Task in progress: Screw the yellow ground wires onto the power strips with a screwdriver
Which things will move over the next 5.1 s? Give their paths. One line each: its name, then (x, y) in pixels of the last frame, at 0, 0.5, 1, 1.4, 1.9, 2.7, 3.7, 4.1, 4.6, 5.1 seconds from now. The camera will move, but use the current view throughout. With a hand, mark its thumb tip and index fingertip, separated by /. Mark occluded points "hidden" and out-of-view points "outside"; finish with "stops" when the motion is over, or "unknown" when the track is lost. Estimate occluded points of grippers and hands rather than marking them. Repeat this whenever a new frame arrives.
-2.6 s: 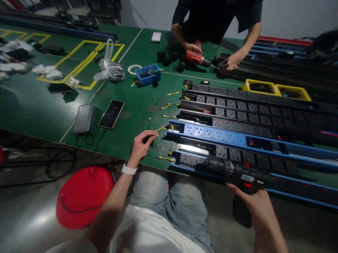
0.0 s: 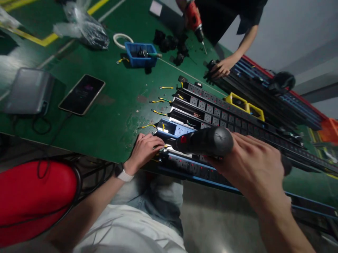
black cordless screwdriver: (217, 143) (207, 141) (209, 139) (208, 142) (203, 148) (202, 147) (219, 145) (225, 142) (228, 141) (240, 150)
yellow ground wire: (165, 147) (162, 146) (164, 145) (163, 143) (165, 146) (170, 152) stops
left hand: (165, 147)/(165, 146) (165, 149)/(165, 147) (162, 146)/(165, 146) (161, 146)/(164, 145) (160, 144)/(163, 143) (161, 134)/(167, 129) (242, 138)/(234, 140) (248, 137)/(239, 143) (242, 131)/(238, 140) (255, 136)/(247, 146)
right hand: (210, 149)/(217, 143) (209, 149)/(210, 133) (219, 149)/(214, 135) (199, 161)/(211, 141) (201, 168)/(206, 143) (216, 142)/(209, 141) (210, 139)/(205, 138) (210, 137)/(206, 136) (217, 137)/(209, 137) (225, 143)/(213, 142)

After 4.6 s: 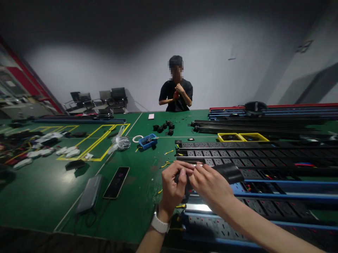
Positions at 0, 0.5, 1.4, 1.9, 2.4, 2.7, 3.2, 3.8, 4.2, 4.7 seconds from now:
black cordless screwdriver: (198, 177) (204, 180) (194, 179) (198, 181) (197, 183) (199, 183) (201, 180) (197, 185) (194, 188) (193, 186)
left hand: (186, 169)/(194, 174) (189, 170)/(197, 176) (180, 208)/(180, 206) (180, 207)/(180, 207) (179, 207)/(180, 207) (179, 206)/(179, 206) (178, 206)/(179, 206) (176, 213)/(178, 220) (175, 215)/(178, 217) (173, 215)/(177, 209)
right hand: (198, 178)/(194, 179) (202, 179)/(196, 182) (199, 177)/(195, 174) (204, 179)/(200, 178) (202, 179)/(198, 177) (203, 180)/(198, 174) (204, 179)/(199, 172) (200, 182)/(196, 175) (198, 183)/(193, 176) (198, 183)/(192, 175)

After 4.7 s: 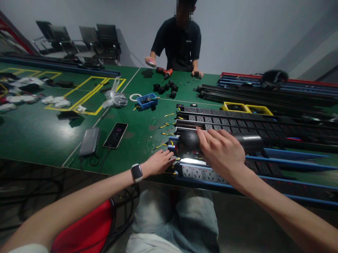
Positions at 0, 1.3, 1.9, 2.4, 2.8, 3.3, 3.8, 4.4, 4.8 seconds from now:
black cordless screwdriver: (198, 142) (198, 136) (200, 137) (203, 138) (206, 135) stops
left hand: (170, 163)/(174, 160) (212, 226)/(207, 222) (174, 160)/(174, 157) (173, 158)/(174, 158) stops
right hand: (204, 139)/(198, 132) (205, 139)/(201, 133) (208, 137)/(202, 134) (210, 138)/(206, 134) (212, 140)/(207, 132) (212, 140)/(208, 133) (210, 141)/(206, 133) stops

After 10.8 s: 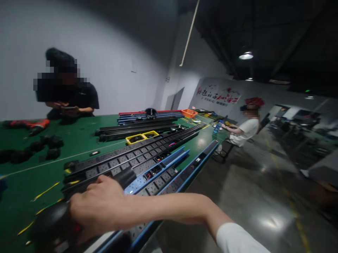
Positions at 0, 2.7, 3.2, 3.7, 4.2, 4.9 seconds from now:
black cordless screwdriver: (69, 216) hidden hidden (88, 198) (72, 218) (81, 212)
yellow ground wire: hidden hidden hidden outside (76, 250) outside

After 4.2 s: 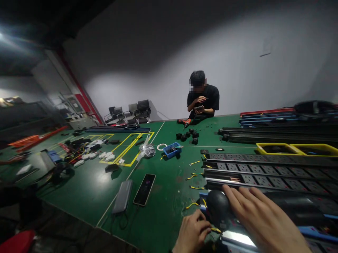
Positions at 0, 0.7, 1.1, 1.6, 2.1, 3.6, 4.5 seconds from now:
black cordless screwdriver: (238, 209) (238, 209) (246, 225) (247, 200) (247, 212) (247, 220) (243, 215)
right hand: (252, 212)/(222, 192) (255, 210)/(235, 188) (236, 208)/(236, 212) (259, 205)/(251, 194) (248, 203)/(234, 195) (243, 215)/(209, 190) (243, 212)/(216, 188)

